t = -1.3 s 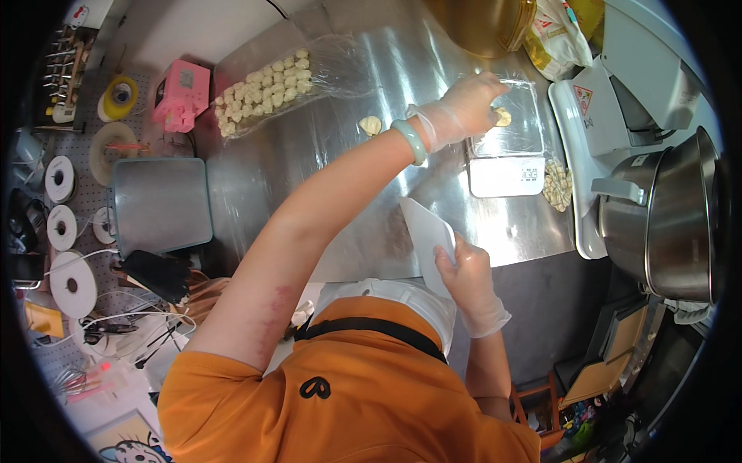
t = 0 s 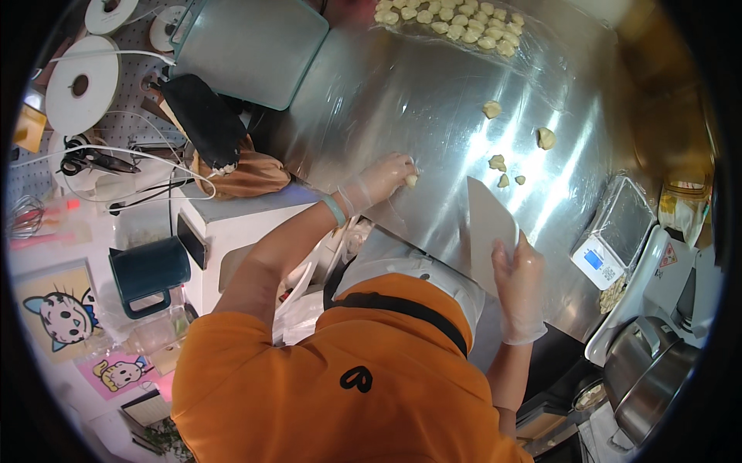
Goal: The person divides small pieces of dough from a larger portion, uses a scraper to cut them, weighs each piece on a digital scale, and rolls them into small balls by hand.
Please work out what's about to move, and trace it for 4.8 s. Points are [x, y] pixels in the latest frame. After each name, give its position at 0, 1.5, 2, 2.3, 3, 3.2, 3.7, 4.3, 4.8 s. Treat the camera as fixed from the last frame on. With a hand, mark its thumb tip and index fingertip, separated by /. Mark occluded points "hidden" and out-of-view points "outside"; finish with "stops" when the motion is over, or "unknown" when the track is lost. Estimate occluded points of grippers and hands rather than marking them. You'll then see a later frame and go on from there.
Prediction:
white plastic dough scraper: [490, 231] [488, 244] [495, 221] [493, 225] [500, 223] [507, 225] [511, 252] stops
small dough piece: [412, 179] [627, 223] [622, 227] [624, 230] [548, 142] [477, 155] [511, 161] [586, 117] [530, 28]
long clear plastic cover sheet: [470, 35] [470, 35] [470, 35] [470, 35] [470, 35] [470, 35] [470, 35] [469, 37] [467, 17]
left hand: [408, 185]/[418, 172] [617, 223]/[631, 216] [630, 209]/[641, 193] [621, 226]/[634, 219] [549, 136]/[551, 132] [478, 144]/[485, 141] [512, 141]/[513, 131] [565, 58]/[561, 48] outside
right hand: [502, 244]/[510, 234] [528, 250]/[527, 248] [539, 245]/[536, 241] [536, 246]/[535, 242] [534, 237]/[543, 232] [537, 216]/[560, 204] [508, 164]/[513, 148] [585, 122]/[589, 119] [534, 35]/[532, 28]

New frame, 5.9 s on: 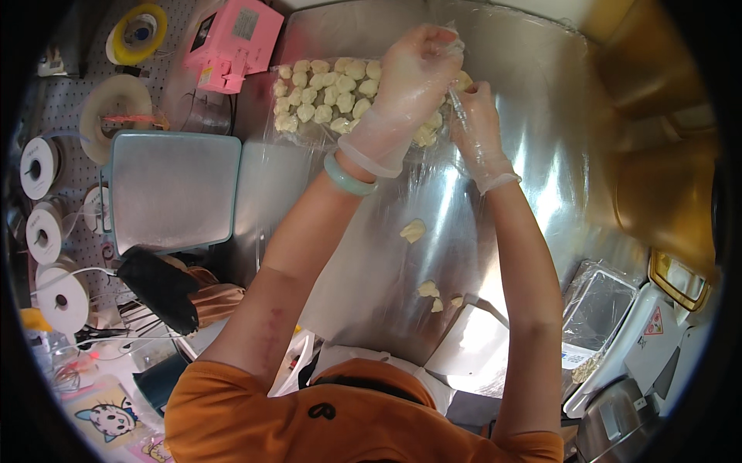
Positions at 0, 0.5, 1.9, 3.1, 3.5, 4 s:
long clear plastic cover sheet: [371, 104] [371, 105] [398, 110] [379, 107] stops
left hand: [458, 58]/[448, 40] [468, 63]/[458, 46] [528, 164]/[533, 135] [517, 436]/[523, 429] [555, 450]/[559, 443] [510, 404]/[511, 395]
right hand: [454, 106]/[457, 94] [441, 220]/[440, 206] [533, 175]/[541, 155] [630, 416]/[633, 413] [647, 390]/[651, 388] [620, 418]/[627, 413]

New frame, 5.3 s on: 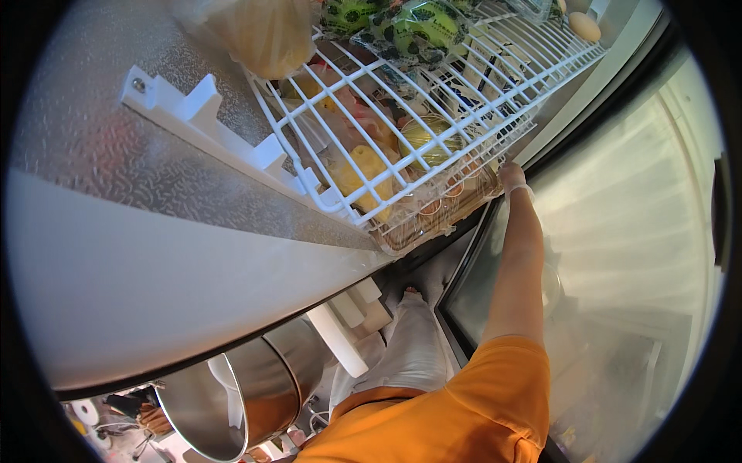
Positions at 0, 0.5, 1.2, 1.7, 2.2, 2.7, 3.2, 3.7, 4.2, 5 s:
glass refrigerator door: [603, 272] [603, 272] [603, 272] [628, 233] [406, 323] hidden hidden hidden hidden hidden
crumpled clear plastic dough wrapper: hidden hidden [504, 168] [446, 265] [413, 366] [192, 413] [173, 379] [166, 366] [158, 366] [160, 368]
larger pale dough lump: hidden hidden hidden [453, 267] [415, 366] [192, 412] [174, 377] [167, 367] [159, 366] [158, 364]
left hand: [303, 423]/[303, 421] [295, 423]/[295, 422] [301, 431]/[301, 429] [291, 417]/[291, 415] [248, 431]/[245, 425] [194, 419]/[191, 408] [169, 383]/[172, 384] [158, 362]/[162, 361] [156, 368]/[156, 367] [163, 369]/[160, 364]
right hand: [502, 165]/[502, 165] [491, 171]/[494, 159] [502, 172]/[512, 165] [453, 267]/[463, 265] [418, 374]/[420, 359] [199, 417]/[187, 404] [175, 379]/[177, 371] [171, 367]/[171, 364] [158, 361]/[152, 356] [156, 366]/[155, 366]

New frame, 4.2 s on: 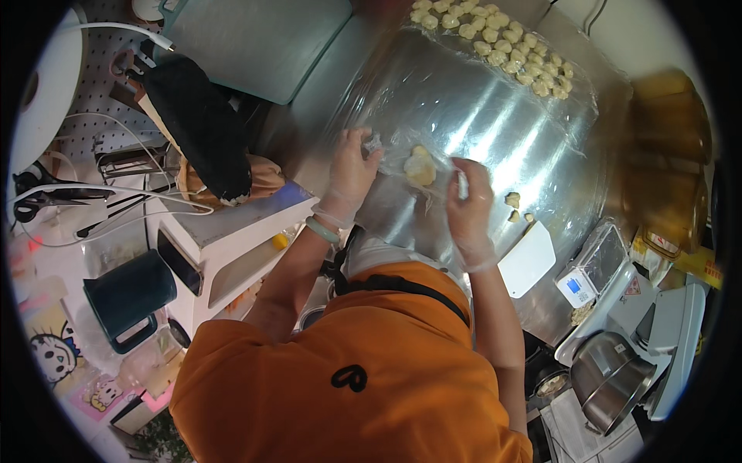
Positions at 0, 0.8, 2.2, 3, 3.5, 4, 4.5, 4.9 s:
crumpled clear plastic dough wrapper: [415, 167] [424, 177] [413, 169] [421, 169] [424, 163] [415, 171] [426, 177] [433, 181]
larger pale dough lump: [420, 169] [427, 168] hidden [416, 171] [424, 165] [446, 182] [476, 433] [492, 276]
left hand: [377, 144]/[372, 137] [419, 181]/[416, 164] [395, 164]/[395, 162] [399, 161]/[398, 163] [406, 163]/[408, 169] [379, 159]/[383, 162] [418, 179]/[416, 167] [424, 177]/[426, 157]
right hand: [451, 178]/[453, 160] [424, 172]/[423, 167] [403, 173]/[410, 171] [443, 187]/[444, 186] [418, 178]/[430, 172] [450, 192]/[453, 172] [506, 371]/[494, 347] [503, 289]/[511, 272]

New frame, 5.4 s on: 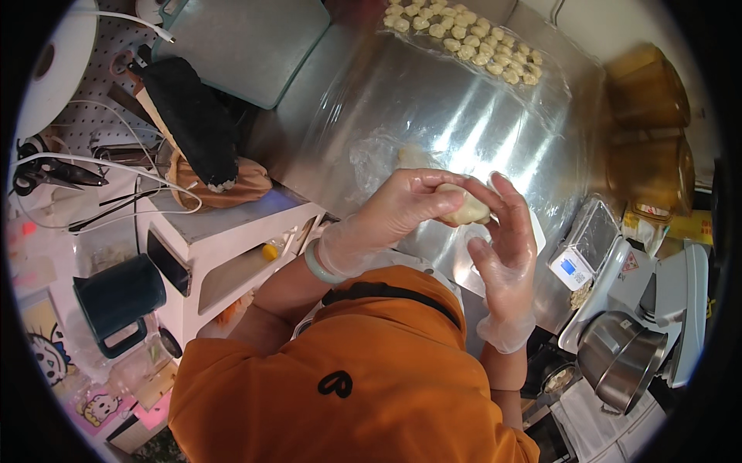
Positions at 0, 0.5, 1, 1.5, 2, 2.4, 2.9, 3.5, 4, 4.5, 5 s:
larger pale dough lump: [461, 205] [460, 221] [472, 214] [438, 202] [465, 217] [463, 213] [481, 234] [472, 198] [445, 182] [454, 209] [449, 221]
left hand: [460, 199]/[474, 189] [461, 227]/[473, 200] [462, 222]/[475, 196] [445, 210]/[456, 195] [467, 221]/[478, 217] [471, 218]/[481, 201] [481, 227]/[472, 235] [469, 204]/[469, 198] [433, 154]/[449, 161] [453, 192]/[459, 201] [464, 241]/[464, 234]
right hand: [473, 236]/[502, 177] [471, 232]/[484, 209] [514, 219]/[514, 189] [440, 218]/[455, 196] [468, 230]/[475, 205] [483, 244]/[504, 205] [523, 229]/[514, 228] [480, 218]/[482, 206] [508, 220]/[501, 213] [456, 220]/[473, 194] [458, 232]/[465, 213]

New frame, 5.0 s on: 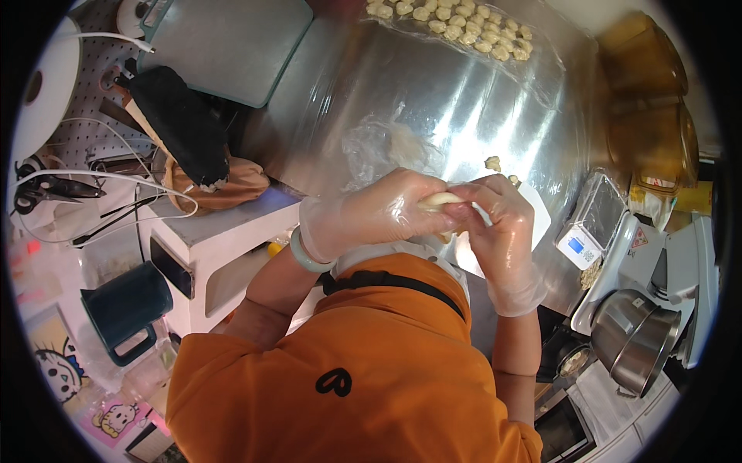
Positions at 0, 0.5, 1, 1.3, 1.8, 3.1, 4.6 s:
white plastic dough scraper: [519, 223] [519, 223] [519, 223] [519, 223] [518, 225] [511, 203] [490, 228]
larger pale dough lump: [442, 201] [462, 213] [452, 190] [450, 194] [471, 189] [467, 186] [470, 181]
left hand: [458, 221]/[459, 215] [460, 219]/[451, 224] [449, 187]/[456, 187] [450, 195]/[457, 189] [475, 198]/[471, 191] [462, 192]/[473, 178] [515, 202]/[516, 181]
right hand: [452, 213]/[457, 192] [505, 178]/[494, 183] [478, 215]/[488, 182] [463, 212]/[468, 185] [507, 223]/[552, 226] [521, 192]/[527, 181] [507, 213]/[516, 196]

